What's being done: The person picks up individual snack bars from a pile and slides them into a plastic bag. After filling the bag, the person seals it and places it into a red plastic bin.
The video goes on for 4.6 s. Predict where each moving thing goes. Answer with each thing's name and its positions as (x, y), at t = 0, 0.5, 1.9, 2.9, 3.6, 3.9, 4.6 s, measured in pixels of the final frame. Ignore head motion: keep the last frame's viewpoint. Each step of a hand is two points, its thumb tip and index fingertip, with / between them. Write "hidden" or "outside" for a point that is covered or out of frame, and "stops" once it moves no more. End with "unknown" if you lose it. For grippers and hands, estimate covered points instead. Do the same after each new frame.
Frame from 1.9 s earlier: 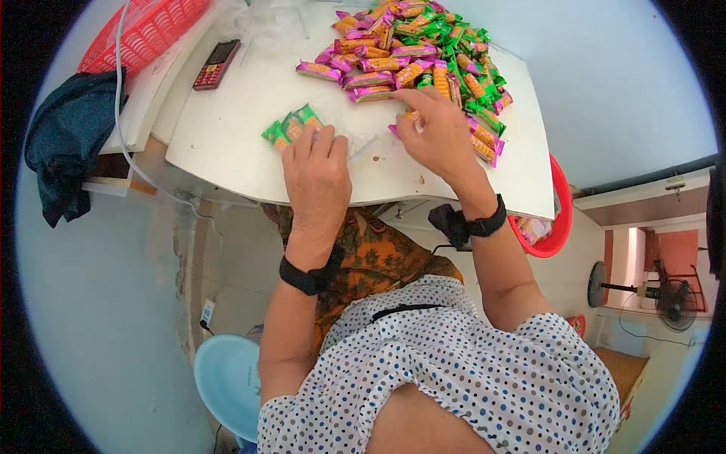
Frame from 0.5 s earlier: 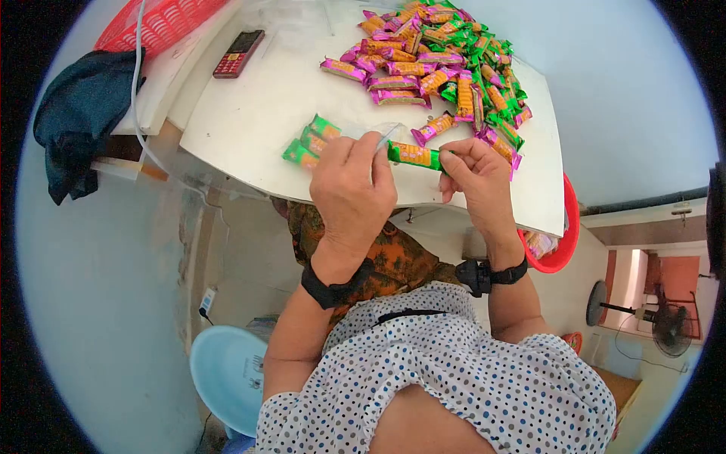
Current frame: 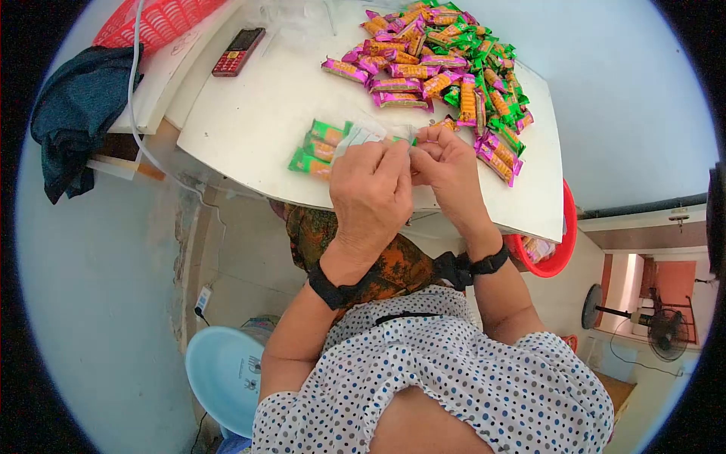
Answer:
green-wrapped snack bar: (386, 138) (377, 124) (346, 115) (352, 122) (356, 121) stops
left hand: (402, 159)/(402, 145) (403, 164)/(406, 144) (392, 171)/(377, 155) (382, 198)/(366, 182) (380, 206)/(381, 198) (383, 206)/(377, 199) (380, 185)/(376, 174)
right hand: (411, 148)/(412, 138) (406, 138)/(411, 108) (390, 128)/(396, 119) (387, 194)/(386, 188) (379, 183)/(366, 175) (434, 162)/(426, 150) (516, 122)/(519, 122)

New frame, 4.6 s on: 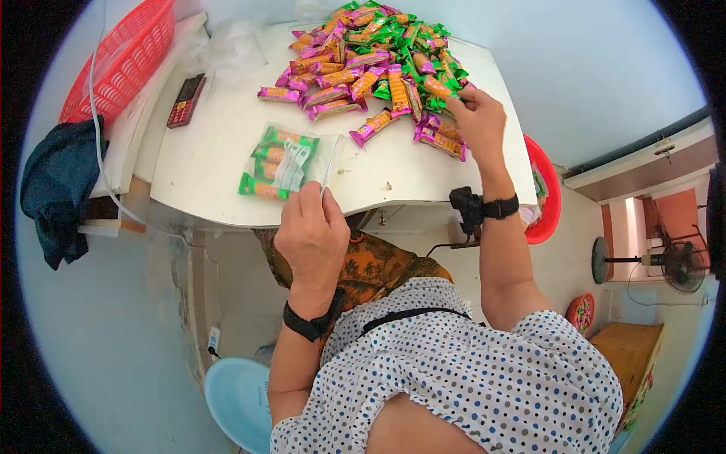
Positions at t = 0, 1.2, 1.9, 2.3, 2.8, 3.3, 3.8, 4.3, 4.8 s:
green-wrapped snack bar: (290, 140) (284, 148) (291, 147) (289, 151) (290, 150) (282, 155) (277, 155) (281, 151) (285, 147)
green-wrapped snack bar: (439, 89) (306, 183) hidden hidden hidden hidden hidden hidden hidden
green-wrapped snack bar: (440, 108) (440, 108) (440, 108) (440, 108) (462, 111) (363, 178) (329, 177) (304, 173) hidden
left hand: (324, 196)/(315, 187) (320, 196)/(314, 189) (324, 186)/(320, 182) (319, 191)/(318, 185) (319, 190)/(318, 183) (319, 188)/(316, 181) (319, 189)/(315, 182) (319, 186)/(316, 178) (324, 180)/(321, 172)
right hand: (452, 98)/(458, 97) (319, 187)/(305, 176) (313, 195)/(306, 193) (444, 115)/(446, 104) (473, 120)/(479, 115) (391, 174)/(392, 176) (345, 169)/(346, 175) (315, 163)/(306, 172) (307, 177)/(305, 178)

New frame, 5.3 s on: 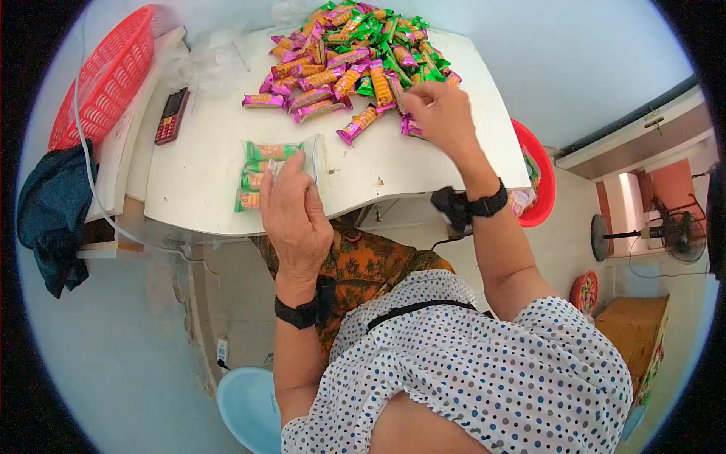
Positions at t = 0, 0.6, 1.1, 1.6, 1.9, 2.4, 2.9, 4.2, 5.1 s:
green-wrapped snack bar: hidden (449, 74) (351, 175) (304, 171) (290, 169) hidden hidden hidden hidden
green-wrapped snack bar: hidden hidden hidden hidden hidden hidden hidden (325, 161) (293, 155)
left hand: (310, 184)/(308, 177) (316, 185)/(304, 167) (312, 181)/(306, 164) (316, 181)/(310, 162) stops
right hand: (402, 98)/(409, 96) (451, 91)/(462, 94) (376, 166)/(371, 173) (326, 163)/(321, 176) (309, 164)/(311, 179) (309, 170)/(310, 175) (410, 87)/(423, 87) (352, 162)/(355, 168) (309, 144)/(309, 130)

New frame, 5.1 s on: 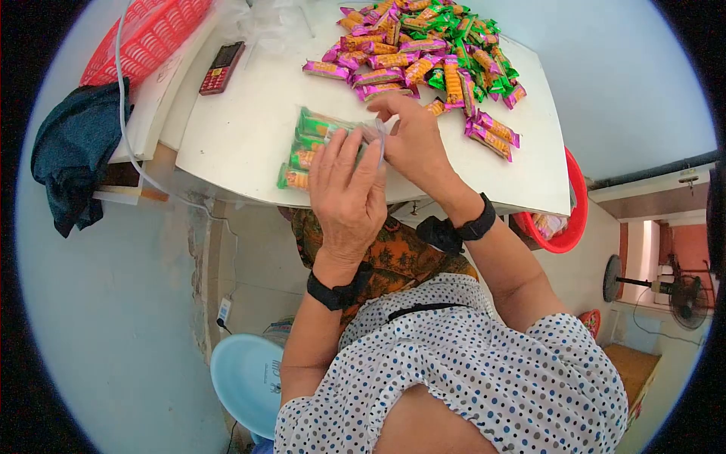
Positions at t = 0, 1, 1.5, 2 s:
clear plastic zip bag: (331, 152) (342, 154) (344, 155) (356, 157)
green-wrapped snack bar: (327, 125) (335, 127) (343, 128) hidden
left hand: (375, 164)/(376, 139) (374, 219)/(378, 190) (365, 214)/(383, 183) (336, 218)/(342, 214)
right hand: (372, 124)/(374, 111) (399, 128)/(382, 109) (401, 138)/(389, 123) (409, 136)/(408, 127)

